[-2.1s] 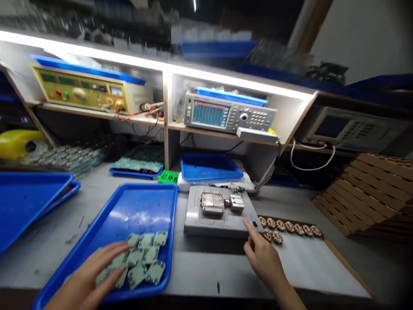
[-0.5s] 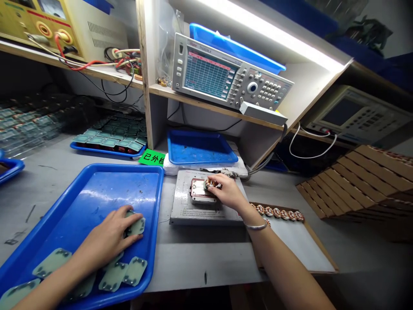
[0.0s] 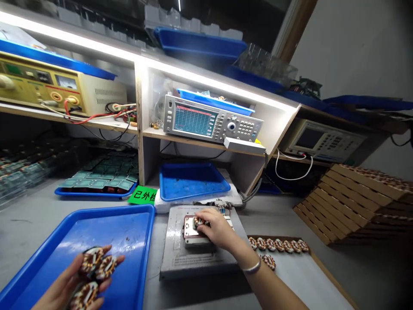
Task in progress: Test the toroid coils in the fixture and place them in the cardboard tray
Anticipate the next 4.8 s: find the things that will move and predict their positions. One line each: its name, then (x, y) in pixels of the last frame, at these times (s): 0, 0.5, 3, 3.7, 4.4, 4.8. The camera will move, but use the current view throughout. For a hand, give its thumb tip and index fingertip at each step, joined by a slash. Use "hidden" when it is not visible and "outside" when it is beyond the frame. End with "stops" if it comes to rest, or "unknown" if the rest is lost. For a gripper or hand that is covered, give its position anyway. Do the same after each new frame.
toroid coil on green base: (199, 223) (215, 219) hidden (279, 260) stops
toroid coil on green base: (106, 267) hidden (260, 226) (290, 260) stops
toroid coil on green base: (91, 260) hidden outside outside outside (225, 308)
toroid coil on green base: (84, 297) hidden outside outside outside outside
right hand: (199, 227)/(193, 216) (219, 227)/(216, 215) (262, 234)/(258, 219) (293, 264)/(283, 252) outside/(202, 307) outside/(203, 286)

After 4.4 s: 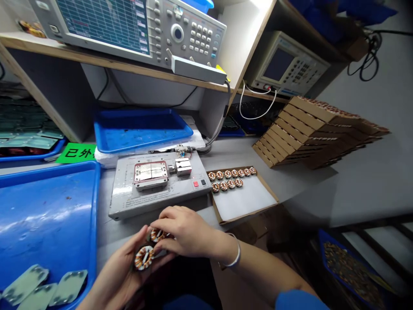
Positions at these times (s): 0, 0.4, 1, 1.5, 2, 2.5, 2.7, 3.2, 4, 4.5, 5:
toroid coil on green base: (158, 234) (158, 228) (167, 169) (150, 168) (150, 168) (160, 167) (219, 161) (249, 180) stops
toroid coil on green base: (144, 257) (142, 255) (132, 253) (126, 252) (131, 258) (136, 265) (143, 263) (158, 250) (131, 253) (137, 169) (143, 168)
left hand: (155, 230)/(164, 227) (152, 229)/(161, 222) (144, 226)/(154, 215) (139, 223)/(150, 214) unknown
right hand: (153, 250)/(151, 230) (159, 234)/(152, 216) (168, 175)/(160, 163) (152, 169)/(143, 163) (150, 170)/(141, 165) (161, 168)/(154, 163) (222, 163)/(219, 156) (250, 183)/(245, 177) (140, 254)/(125, 241) (150, 171)/(137, 166) (151, 171)/(139, 164)

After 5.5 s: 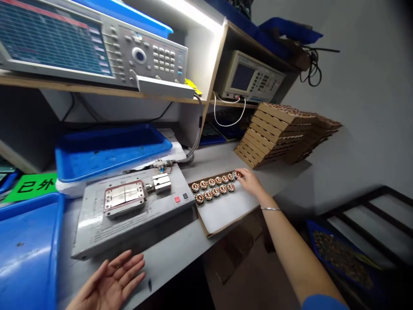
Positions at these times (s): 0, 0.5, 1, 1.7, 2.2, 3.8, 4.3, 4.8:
toroid coil on green base: (237, 174) (238, 185) stops
toroid coil on green base: hidden hidden outside outside (108, 199) (228, 170) (245, 182) hidden
left hand: (124, 267)/(130, 251) (113, 264)/(129, 254) outside outside outside unknown
right hand: (238, 177)/(233, 170) (241, 188)/(235, 180) outside (26, 300)/outside (123, 196)/(125, 184) (229, 172)/(226, 163) (246, 184)/(238, 180) (231, 186)/(225, 177)

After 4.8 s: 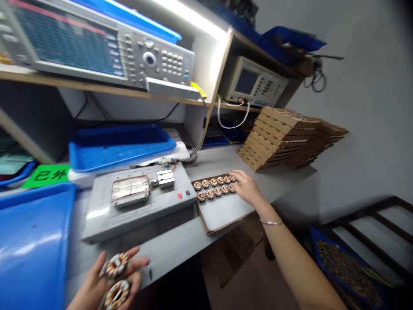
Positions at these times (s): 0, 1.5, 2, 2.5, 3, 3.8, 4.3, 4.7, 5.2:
toroid coil on green base: (116, 264) (130, 185) (162, 179) (212, 196) (204, 209) stops
toroid coil on green base: (117, 294) hidden (107, 308) (134, 284) (136, 279) (116, 254) (125, 184) (124, 185) (210, 186)
right hand: (232, 185)/(226, 176) (127, 188)/(119, 186) (156, 189)/(156, 174) (213, 201)/(208, 190) (207, 213)/(201, 207) (124, 254)/(109, 248) (128, 188)/(117, 182) (128, 188)/(116, 181) (211, 192)/(205, 183)

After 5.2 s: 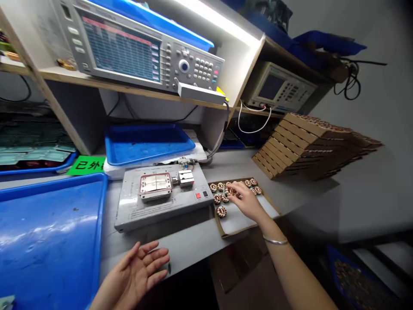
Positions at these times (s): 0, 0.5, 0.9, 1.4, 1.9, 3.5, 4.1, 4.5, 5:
toroid coil on green base: (230, 190) (231, 209) stops
toroid coil on green base: hidden hidden hidden outside (49, 251) (153, 180) (202, 174) (242, 205) (241, 206)
toroid coil on green base: hidden hidden hidden hidden hidden hidden (131, 253) (169, 245) (168, 247)
toroid coil on green base: hidden hidden hidden hidden hidden hidden (138, 273) (169, 268) (170, 270)
toroid coil on green base: hidden hidden hidden hidden hidden hidden (115, 282) (151, 270) (151, 274)
left hand: (148, 244)/(158, 243) (150, 243)/(162, 244) outside outside outside/(16, 281) unknown
right hand: (230, 196)/(225, 186) (234, 212)/(226, 203) (196, 213)/(189, 202) (5, 303)/outside (62, 253)/(40, 252) (155, 183)/(146, 176) (202, 180)/(197, 168) (245, 208)/(238, 199) (229, 212)/(222, 197)

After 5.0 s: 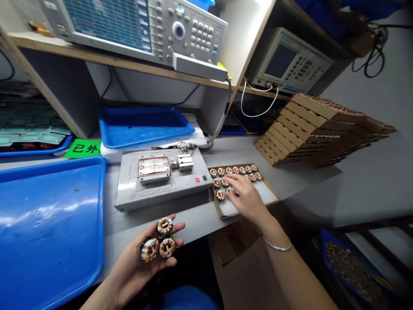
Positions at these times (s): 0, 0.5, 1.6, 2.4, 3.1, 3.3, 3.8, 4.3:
toroid coil on green base: (165, 226) (115, 230) (146, 167) (228, 207) (216, 213) hidden hidden hidden
toroid coil on green base: (167, 247) (135, 257) (145, 252) (149, 248) (140, 248) (149, 172) (149, 166) (155, 165)
toroid coil on green base: (149, 250) (114, 266) (126, 260) (129, 256) (116, 264) (109, 269) (111, 265) (126, 264)
left hand: (163, 226)/(173, 218) (128, 234)/(143, 228) (140, 234)/(153, 224) (142, 236)/(152, 224) (125, 234)/(145, 224) (118, 238)/(143, 223) (129, 235)/(145, 225) (141, 239)/(159, 225)
right hand: (226, 195)/(220, 181) (134, 226)/(130, 217) (150, 169)/(143, 163) (228, 212)/(221, 206) (140, 249)/(126, 240) (146, 184)/(137, 171) (149, 169)/(142, 164) (158, 168)/(151, 160)

